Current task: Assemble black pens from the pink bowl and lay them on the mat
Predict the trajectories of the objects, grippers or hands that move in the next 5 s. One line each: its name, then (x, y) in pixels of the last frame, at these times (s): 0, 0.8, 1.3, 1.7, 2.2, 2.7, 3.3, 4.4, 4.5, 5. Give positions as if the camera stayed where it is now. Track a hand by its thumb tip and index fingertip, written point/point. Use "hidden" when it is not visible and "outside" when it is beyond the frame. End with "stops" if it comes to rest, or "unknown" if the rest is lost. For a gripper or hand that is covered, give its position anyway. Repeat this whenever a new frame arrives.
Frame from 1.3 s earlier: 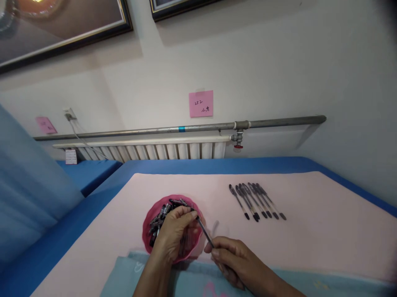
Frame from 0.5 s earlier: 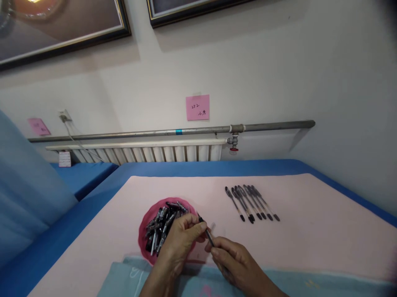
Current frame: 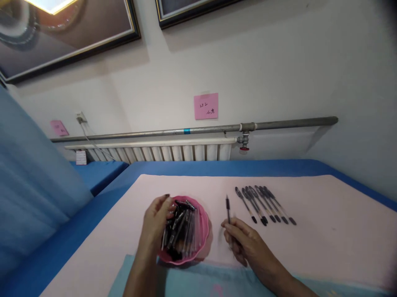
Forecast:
black gel pen: (230, 224) (229, 229) (228, 229) (227, 229) (227, 229) (226, 230) (226, 232) (233, 226) (237, 224) (241, 226)
black pen end plug: hidden hidden hidden hidden hidden hidden hidden (200, 227) (203, 224) (217, 235)
left hand: (174, 199)/(173, 198) (172, 212)/(176, 212) (174, 213)/(175, 212) (174, 213)/(175, 212) (165, 207)/(167, 208) (164, 209)/(167, 209) (168, 245)/(175, 246) (202, 231)/(198, 228) (209, 231)/(205, 226) (222, 239)/(217, 232)
right hand: (224, 221)/(228, 234) (222, 230)/(226, 240) (223, 231)/(226, 240) (222, 232)/(226, 240) (222, 234)/(226, 242) (221, 233)/(225, 241) (220, 235)/(224, 242) (226, 228)/(225, 234) (229, 225)/(228, 229) (232, 225)/(229, 228)

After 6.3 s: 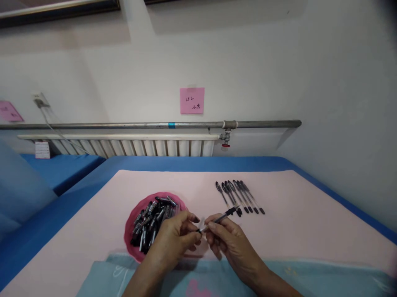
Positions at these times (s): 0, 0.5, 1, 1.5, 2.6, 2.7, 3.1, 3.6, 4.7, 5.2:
black gel pen: (218, 221) (219, 220) (221, 220) (221, 221) (222, 219) (222, 218) (225, 216) (215, 220) (211, 225) (210, 227)
black pen end plug: (198, 232) (200, 227) (202, 230) (199, 227) (203, 229) (203, 228) (208, 233) (206, 238) (202, 244) (202, 248)
left hand: (203, 234)/(200, 224) (200, 217)/(200, 230) (205, 224)/(204, 242) (200, 218)/(202, 239) (210, 225)/(208, 237) (212, 228)/(207, 233) (209, 220)/(210, 236) (179, 210)/(184, 211) (158, 209)/(158, 208) (162, 210)/(168, 204)
right hand: (209, 220)/(206, 224) (214, 218)/(213, 221) (214, 219)/(213, 223) (214, 224)/(210, 220) (214, 216)/(214, 222) (214, 215)/(215, 221) (213, 216)/(215, 223) (208, 216)/(210, 229) (204, 222)/(206, 234) (204, 228)/(205, 237)

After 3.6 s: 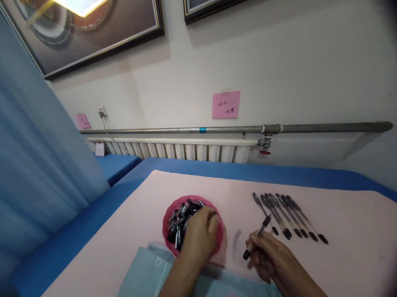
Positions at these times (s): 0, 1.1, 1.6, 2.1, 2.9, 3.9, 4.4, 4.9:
black gel pen: (257, 236) (252, 241) (250, 243) stops
black pen end plug: (247, 254) (242, 260) (241, 265) (241, 266) (240, 266) (239, 268) stops
left hand: (214, 217)/(220, 219) (190, 212)/(189, 211) (194, 213)/(199, 209) (185, 214)/(192, 212) (191, 212)/(196, 209) (193, 210)/(198, 207) (194, 210)/(196, 210) (199, 201)/(201, 203)
right hand: (248, 230)/(251, 246) (243, 236)/(246, 250) (243, 242)/(244, 253) (242, 242)/(245, 254) (241, 243)/(244, 254) stops

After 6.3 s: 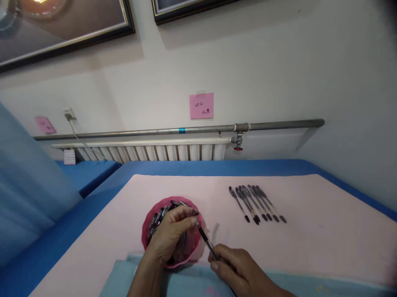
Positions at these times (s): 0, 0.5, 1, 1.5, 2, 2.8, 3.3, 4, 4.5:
black gel pen: (214, 255) (216, 251) (217, 250) (217, 249) (217, 247) (218, 250) (217, 250) (226, 234) (222, 236)
black pen end plug: hidden (233, 286) (233, 283) (233, 282) (233, 280) (232, 282) (232, 281) (236, 260) (234, 263)
small metal pen tip cone: (197, 224) (201, 217) (202, 218) (202, 216) (202, 214) (202, 219) (202, 220) (213, 205) (209, 206)
left hand: (197, 218)/(197, 213) (201, 212)/(197, 209) (204, 213)/(199, 220) (205, 213)/(206, 218) (203, 211)/(206, 215) (203, 212)/(205, 217) (205, 214)/(203, 221) (165, 200)/(165, 202) (162, 224)/(166, 224)
right hand: (211, 260)/(219, 272) (213, 251)/(219, 259) (212, 247)/(217, 258) (213, 245)/(218, 258) (213, 243)/(219, 258) (215, 246)/(220, 262) (214, 246)/(218, 260) (224, 228)/(220, 235) (220, 231)/(219, 240)

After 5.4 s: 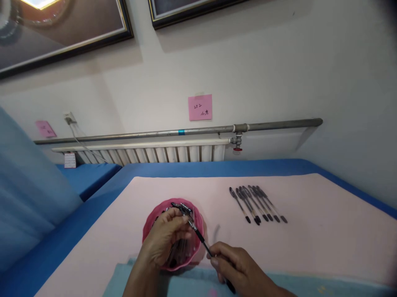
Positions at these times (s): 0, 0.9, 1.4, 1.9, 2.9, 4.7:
black gel pen: (212, 256) (236, 208) (238, 207) stops
black pen end plug: (231, 287) hidden hidden hidden (245, 219) (245, 219)
clear pen cap with black clip: (189, 219) (232, 197) (230, 193) (231, 192) (236, 192) (236, 192)
left hand: (191, 216)/(185, 217) (198, 222)/(199, 219) (193, 221)/(196, 219) (195, 224)/(198, 228) (167, 222)/(171, 222) (212, 227)/(203, 226)
right hand: (211, 256)/(211, 265) (239, 223)/(234, 221) (247, 218)/(241, 218) (247, 219)/(241, 220) (231, 233)/(228, 239) (208, 246)/(209, 248)

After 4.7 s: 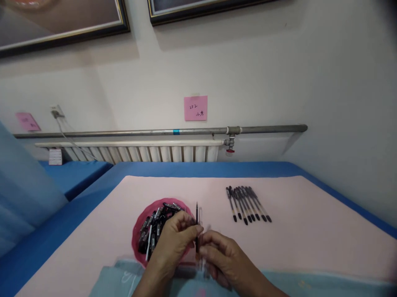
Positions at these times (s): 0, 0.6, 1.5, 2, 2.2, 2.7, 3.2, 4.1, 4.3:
black ink refill: (197, 227) (170, 207) (172, 207) (173, 208) (177, 208) (176, 211) (193, 216) (218, 233) (217, 233)
clear pen barrel: (202, 239) (197, 249) (196, 249) (196, 252) (197, 250) (199, 252) (205, 248) (215, 240) (215, 240)
left hand: (204, 226)/(194, 226) (170, 201)/(167, 203) (172, 202)/(170, 204) (173, 203)/(174, 204) (181, 209)/(181, 212) (181, 208)/(178, 212) (197, 220)/(196, 225) (154, 220)/(156, 220) (158, 221)/(164, 218)
right hand: (199, 245)/(199, 248) (201, 264)/(204, 269) (203, 269)/(204, 272) (205, 273)/(206, 274) (205, 270)/(206, 273) (204, 268)/(207, 273) (203, 255)/(208, 261) (208, 241)/(211, 243) (208, 243)/(211, 243)

